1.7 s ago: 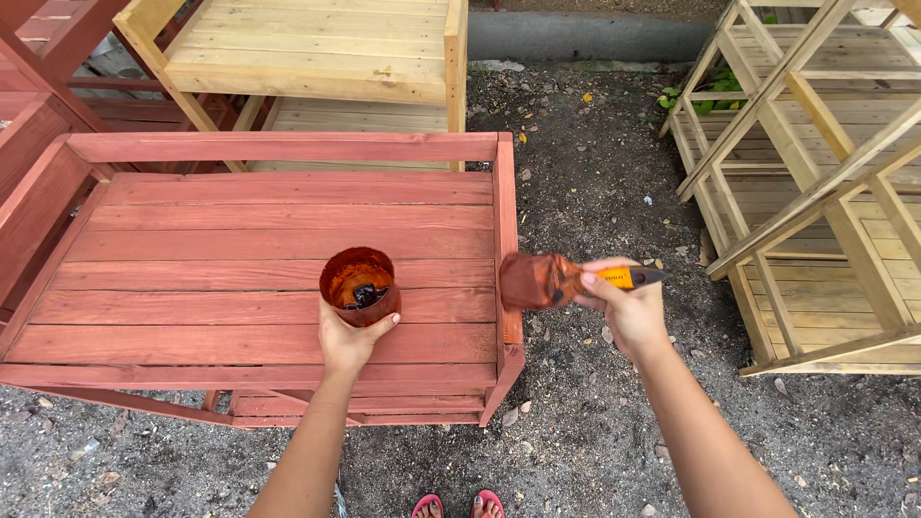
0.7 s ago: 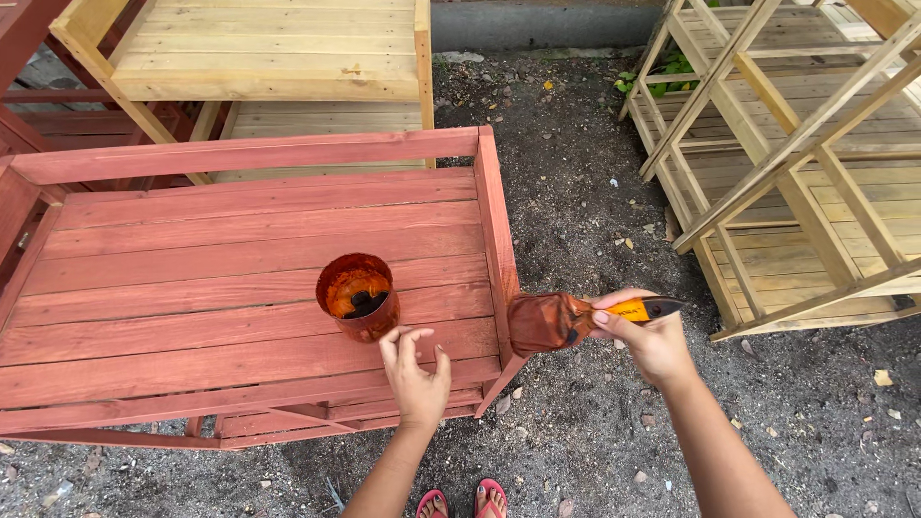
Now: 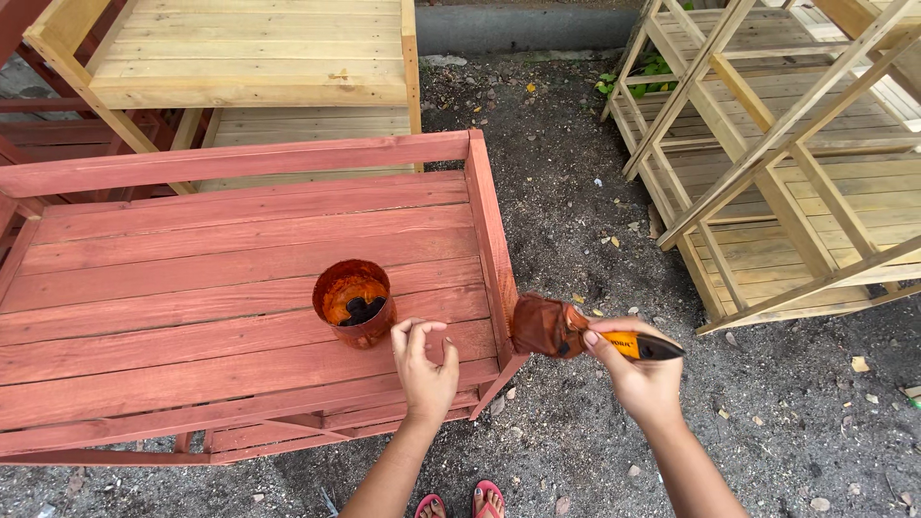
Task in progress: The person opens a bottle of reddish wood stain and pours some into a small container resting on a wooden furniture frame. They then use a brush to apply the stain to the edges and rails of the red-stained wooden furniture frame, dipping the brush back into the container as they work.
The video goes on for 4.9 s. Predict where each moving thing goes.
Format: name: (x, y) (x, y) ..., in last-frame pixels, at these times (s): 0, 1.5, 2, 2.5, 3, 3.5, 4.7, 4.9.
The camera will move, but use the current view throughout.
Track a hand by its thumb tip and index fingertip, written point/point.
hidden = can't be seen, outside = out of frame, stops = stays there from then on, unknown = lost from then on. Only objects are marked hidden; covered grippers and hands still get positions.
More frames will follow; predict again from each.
paintbrush with yellow and black handle: (587, 335) (584, 353) (578, 316) (517, 160) (545, 280) (505, 162) (477, 108) (483, 97)
left hand: (446, 343)/(441, 330) (464, 351)/(460, 330) (453, 332)/(453, 312) (432, 310)/(426, 293) (423, 309)/(418, 292) (418, 268)/(411, 254) (424, 239)/(413, 233) (422, 242)/(411, 234)
right hand: (591, 339)/(593, 331) (580, 359)/(583, 348) (579, 317)/(582, 309) (514, 157)/(517, 152) (545, 270)/(543, 267) (509, 151)/(508, 149) (481, 97)/(483, 97) (488, 87)/(490, 86)

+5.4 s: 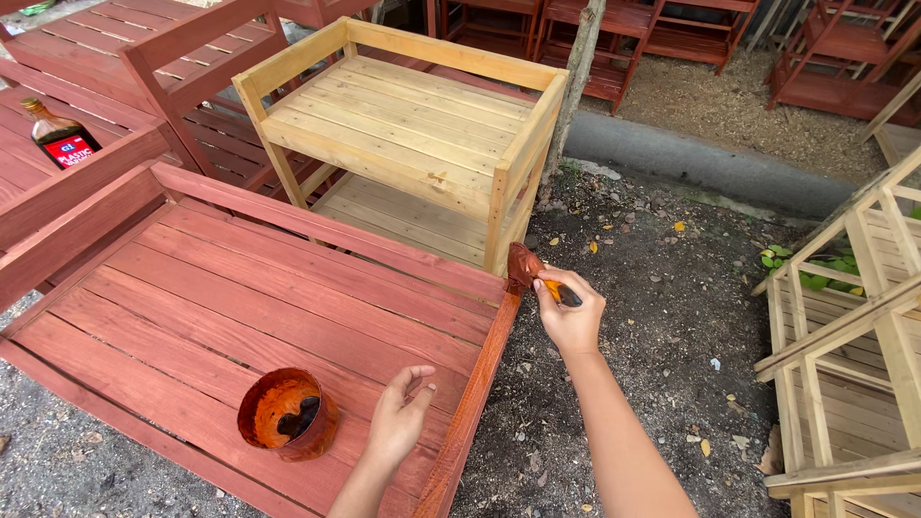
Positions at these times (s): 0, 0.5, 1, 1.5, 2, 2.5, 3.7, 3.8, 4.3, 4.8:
paintbrush with yellow and black handle: (541, 279) (547, 281) (570, 282) (549, 327) (536, 449) outside outside outside outside outside
left hand: (430, 387)/(431, 372) (439, 381)/(440, 366) (431, 391)/(431, 376) (423, 418)/(425, 399) (398, 464)/(402, 438) (403, 483)/(410, 458) (362, 507)/(369, 485) (364, 505)/(372, 484) (355, 502)/(362, 480) (352, 488)/(363, 468)
right hand: (538, 281)/(540, 273) (545, 282)/(546, 276) (573, 276)/(577, 273) (554, 321)/(555, 317) (542, 445)/(545, 439) outside outside outside outside outside

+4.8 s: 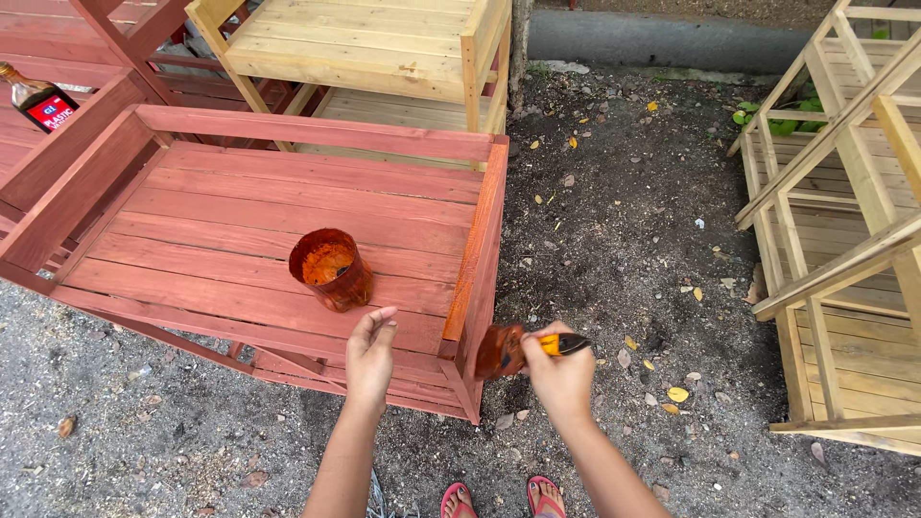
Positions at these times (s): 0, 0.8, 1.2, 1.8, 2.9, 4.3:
paintbrush with yellow and black handle: (528, 348) (532, 332) (539, 267) (516, 334) (539, 203) (536, 224)
left hand: (391, 322)/(396, 309) (409, 308)/(415, 295) (407, 299)/(410, 285) (404, 292)/(408, 282) (405, 280)/(410, 271) (410, 273)/(415, 263)
right hand: (524, 332)/(527, 339) (534, 322)/(535, 323) (544, 252)/(538, 253) (519, 317)/(514, 319) (543, 190)/(542, 192) (541, 209)/(538, 209)

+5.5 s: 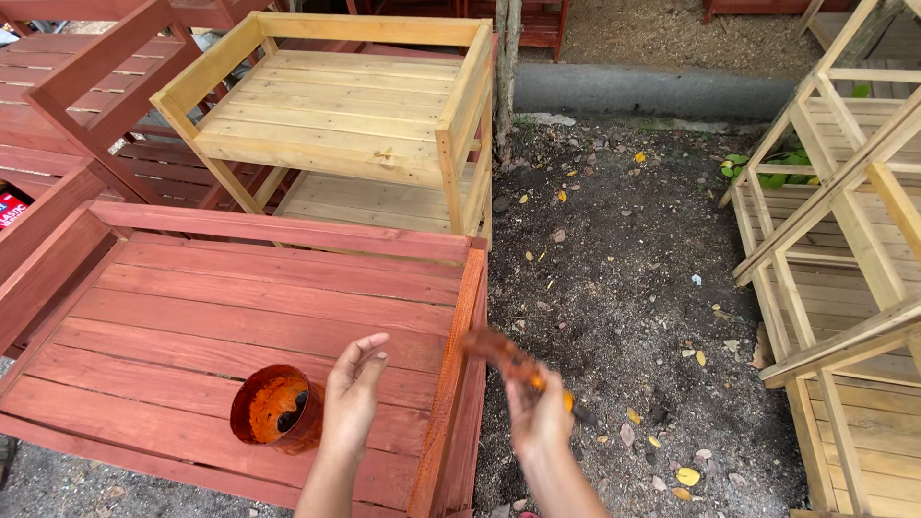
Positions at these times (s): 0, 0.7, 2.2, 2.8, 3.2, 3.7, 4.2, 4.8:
paintbrush with yellow and black handle: (522, 368) (516, 287) (518, 279) (528, 285) (524, 281) (517, 284) (522, 272) (513, 272)
left hand: (381, 355)/(387, 337) (405, 352)/(408, 334) (395, 356)/(392, 337) (401, 354)/(400, 335) (404, 357)/(403, 338) (406, 350)/(404, 333) (413, 348)/(410, 329) (413, 343)/(411, 325)
right hand: (540, 369)/(533, 370) (528, 276)/(516, 275) (526, 273)/(519, 273) (532, 280)/(532, 281) (521, 280)/(522, 272) (512, 285)/(515, 270) (515, 272)/(517, 256) (507, 281)/(512, 262)

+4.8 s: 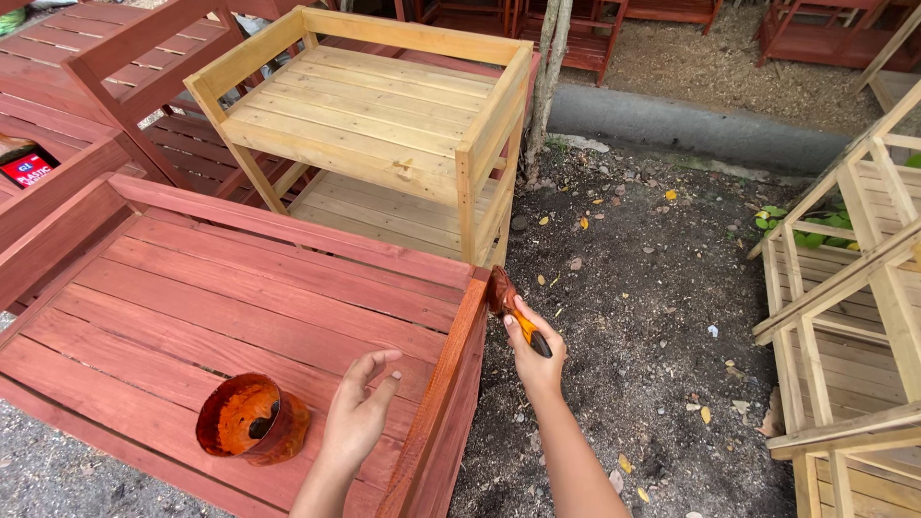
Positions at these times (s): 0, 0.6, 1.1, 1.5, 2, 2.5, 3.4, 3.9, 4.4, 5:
small stained plastic cup: (252, 419) (252, 419) (252, 419) (252, 419) (252, 419) (252, 419) (252, 419) (252, 419) (282, 414) (274, 427)
paintbrush with yellow and black handle: (515, 309) (512, 351) (497, 437) (526, 325) (525, 320) (518, 387) outside outside (329, 415) (271, 451)
left hand: (396, 374)/(398, 353) (377, 391)/(381, 371) (393, 389)/(394, 369) (388, 401)/(393, 380) (386, 409)/(392, 388) (390, 435)/(395, 405) (356, 510)/(371, 471) (292, 493)/(261, 452) (311, 457)/(281, 375) (314, 453)/(290, 378)
right hand: (507, 318)/(516, 298) (504, 364)/(513, 340) (490, 454)/(496, 424) (522, 330)/(532, 313) (530, 312)/(523, 320) (524, 384)/(514, 380) outside outside (324, 422)/(338, 405) (259, 465)/(274, 431)

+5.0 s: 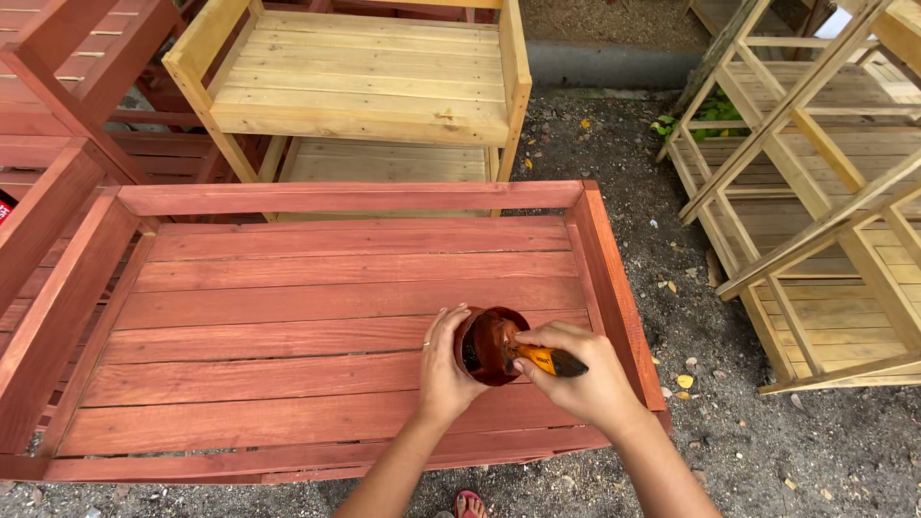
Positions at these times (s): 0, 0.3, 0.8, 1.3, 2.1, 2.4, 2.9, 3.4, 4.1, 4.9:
small stained plastic cup: (492, 345) (493, 340) (484, 319) (503, 316) (493, 339) (499, 341) (499, 345) (504, 344) (508, 349) (513, 350)
paintbrush with yellow and black handle: (524, 353) (508, 345) (499, 344) (607, 408) (629, 478) (605, 384) (615, 401) (617, 404) (645, 501) (621, 436)
left hand: (504, 369)/(467, 310) (499, 361)/(471, 304) (490, 346)/(463, 283) (511, 360)/(482, 291) (509, 384)/(478, 315) (512, 388)/(481, 316) (514, 392)/(482, 319) (516, 392)/(487, 319) (522, 396)/(493, 323) (525, 398)/(497, 324)
right hand: (518, 368)/(518, 337) (505, 357)/(499, 329) (501, 363)/(490, 333) (618, 444)/(601, 408) (628, 480)/(620, 472) (612, 403)/(598, 387) (623, 417)/(607, 404) (618, 419)/(606, 409) (633, 516)/(629, 496) (614, 463)/(609, 446)

